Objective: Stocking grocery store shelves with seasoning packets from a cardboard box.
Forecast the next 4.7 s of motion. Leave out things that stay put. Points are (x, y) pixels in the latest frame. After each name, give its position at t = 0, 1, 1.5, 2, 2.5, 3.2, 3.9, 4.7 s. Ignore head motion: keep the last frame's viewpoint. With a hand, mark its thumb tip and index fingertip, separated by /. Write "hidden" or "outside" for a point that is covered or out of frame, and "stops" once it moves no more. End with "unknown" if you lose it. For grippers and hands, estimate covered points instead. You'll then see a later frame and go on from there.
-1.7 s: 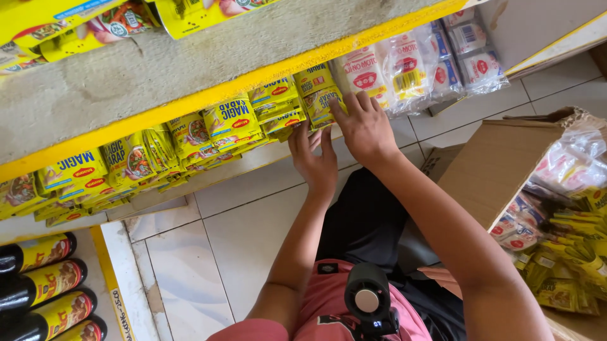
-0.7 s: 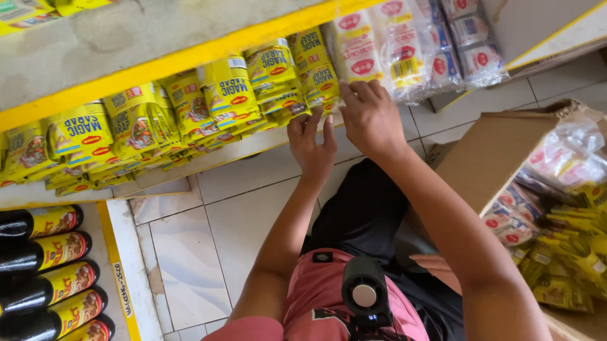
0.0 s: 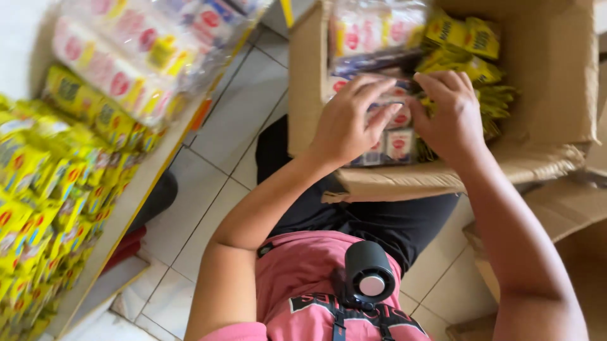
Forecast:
yellow Magic Sarap sachet bundle: (488, 99) (472, 110) (447, 85) (220, 74) (61, 120) (81, 121) (84, 115) (80, 111)
left hand: (393, 104)/(390, 79) (437, 110)/(435, 102) (427, 113)/(416, 91) (255, 146)/(225, 107) (114, 158)/(96, 145) (135, 151)/(121, 157) (127, 148)/(118, 149) (104, 162)/(90, 163)
right hand: (413, 103)/(417, 79) (440, 137)/(452, 133) (435, 142)/(443, 109) (280, 136)/(273, 88) (123, 144)/(89, 113) (107, 138)/(84, 120) (100, 127)/(83, 120) (102, 140)/(66, 122)

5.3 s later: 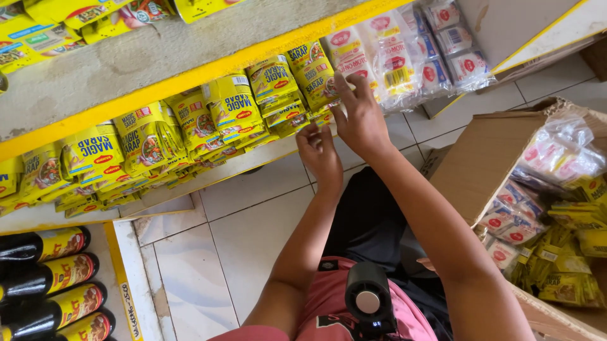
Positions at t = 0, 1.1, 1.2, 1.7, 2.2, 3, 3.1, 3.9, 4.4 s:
yellow Magic Sarap sachet bundle: hidden (581, 281) (578, 283) (549, 266) (552, 266) outside outside (513, 155) (357, 93)
left hand: (323, 128)/(314, 126) (606, 272)/(592, 245) (584, 271)/(566, 251) (549, 275)/(533, 276) (536, 264)/(521, 271) outside outside (496, 218)/(473, 149) (364, 146)/(334, 116)
right hand: (334, 110)/(337, 75) (597, 278)/outside (594, 285)/(603, 275) (556, 289)/(557, 291) (574, 289)/(576, 290) outside outside (523, 215)/(525, 187) (385, 118)/(381, 99)

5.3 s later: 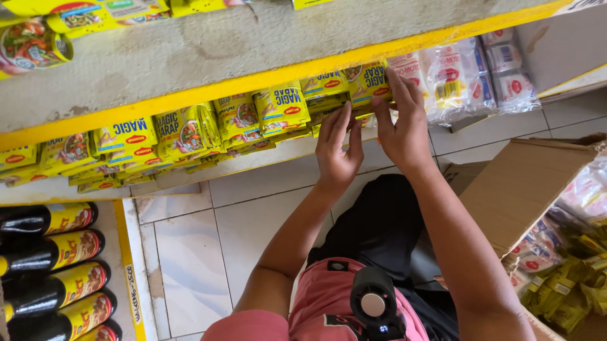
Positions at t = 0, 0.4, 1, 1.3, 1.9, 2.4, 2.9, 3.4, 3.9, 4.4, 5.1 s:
yellow Magic Sarap sachet bundle: (367, 80) (357, 51) stops
blue and white Ajinomoto pack: hidden hidden (517, 204) (517, 204) (506, 202) (558, 246) (593, 204) (505, 112) (465, 78) (442, 61) (435, 50)
left hand: (357, 123)/(348, 103) (367, 134)/(358, 110) (536, 201)/(551, 177) (544, 238)/(539, 230) (499, 219)/(497, 214) (558, 238)/(544, 214) (574, 267)/(565, 205) (500, 163)/(477, 108) (467, 120)/(441, 81) (462, 143)/(443, 110) (458, 132)/(448, 110)
right hand: (379, 96)/(393, 67) (391, 113)/(407, 82) (566, 207)/(577, 193) (543, 234)/(548, 221) (513, 239)/(520, 223) (581, 267)/(583, 263) outside (512, 177)/(553, 128) (476, 123)/(499, 87) (450, 100)/(464, 68) (492, 111)/(507, 89)

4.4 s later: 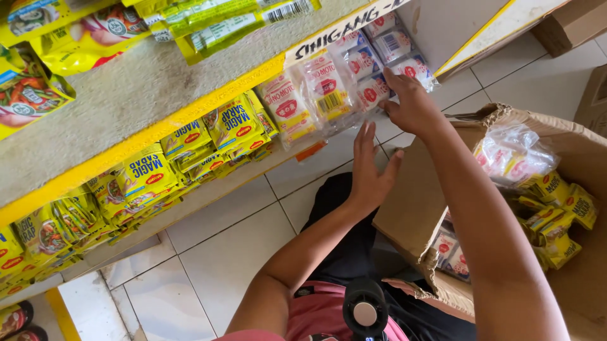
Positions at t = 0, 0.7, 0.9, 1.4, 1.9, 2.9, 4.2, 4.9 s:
blue and white Ajinomoto pack: (362, 66) (353, 54) stops
blue and white Ajinomoto pack: hidden hidden hidden hidden (446, 227) (538, 201) (412, 66) (401, 49)
left hand: (400, 154)/(373, 122) (393, 144)/(379, 121) (460, 167)/(457, 144) (468, 235)/(462, 232) (440, 233)/(442, 230) (527, 272)/(510, 232) (417, 105)/(401, 78) (422, 121)/(409, 102)
right hand: (381, 105)/(387, 68) (420, 116)/(431, 88) (483, 165)/(484, 141) (468, 245)/(467, 238) (467, 255)/(465, 241) (594, 258)/(603, 245) (429, 101)/(448, 68) (424, 89)/(442, 77)

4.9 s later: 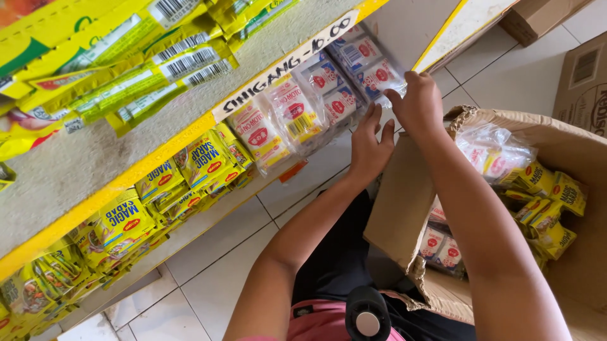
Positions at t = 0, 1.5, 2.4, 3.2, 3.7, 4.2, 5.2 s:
blue and white Ajinomoto pack: (365, 57) (351, 41) (351, 41) (351, 41) hidden hidden hidden
blue and white Ajinomoto pack: hidden (425, 181) (454, 204) (508, 183) (381, 60) (367, 61) (344, 42)
left hand: (392, 122)/(378, 105) (451, 219)/(433, 208) (475, 238)/(471, 239) (506, 257)/(487, 223) (385, 106)/(365, 77) (376, 98)/(352, 74) (372, 110)/(353, 79)
right hand: (389, 92)/(404, 79) (468, 203)/(474, 176) (503, 227)/(503, 219) (568, 242)/(590, 224) (417, 91)/(421, 79) (397, 83)/(402, 75) (406, 84)/(410, 67)

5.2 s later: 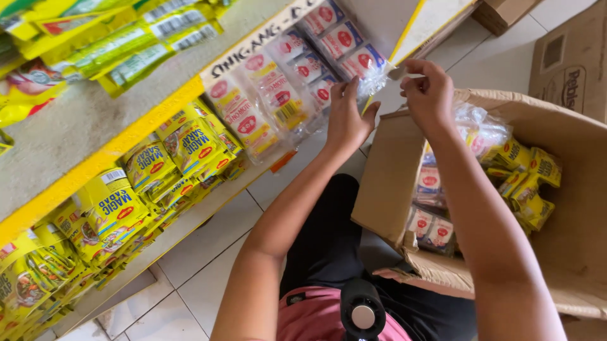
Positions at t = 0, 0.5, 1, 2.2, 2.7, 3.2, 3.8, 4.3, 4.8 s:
blue and white Ajinomoto pack: (343, 41) (332, 48) stops
blue and white Ajinomoto pack: (424, 224) (424, 224) (415, 223) (479, 227) (496, 182) (367, 103) (322, 88) (302, 64) (295, 57)
left hand: (375, 105)/(356, 76) (478, 200)/(476, 191) (462, 246)/(454, 247) (487, 269)/(478, 254) (506, 266)/(454, 183) (384, 174)/(337, 119) (341, 139)/(300, 108) (334, 139)/(307, 114) (391, 188)/(387, 168)
right hand: (406, 80)/(409, 63) (460, 191)/(457, 177) (450, 237)/(441, 218) (537, 254)/(534, 236) (542, 274)/(569, 220) (401, 180)/(421, 113) (341, 124)/(344, 74) (322, 109)/(320, 73) (415, 154)/(421, 125)

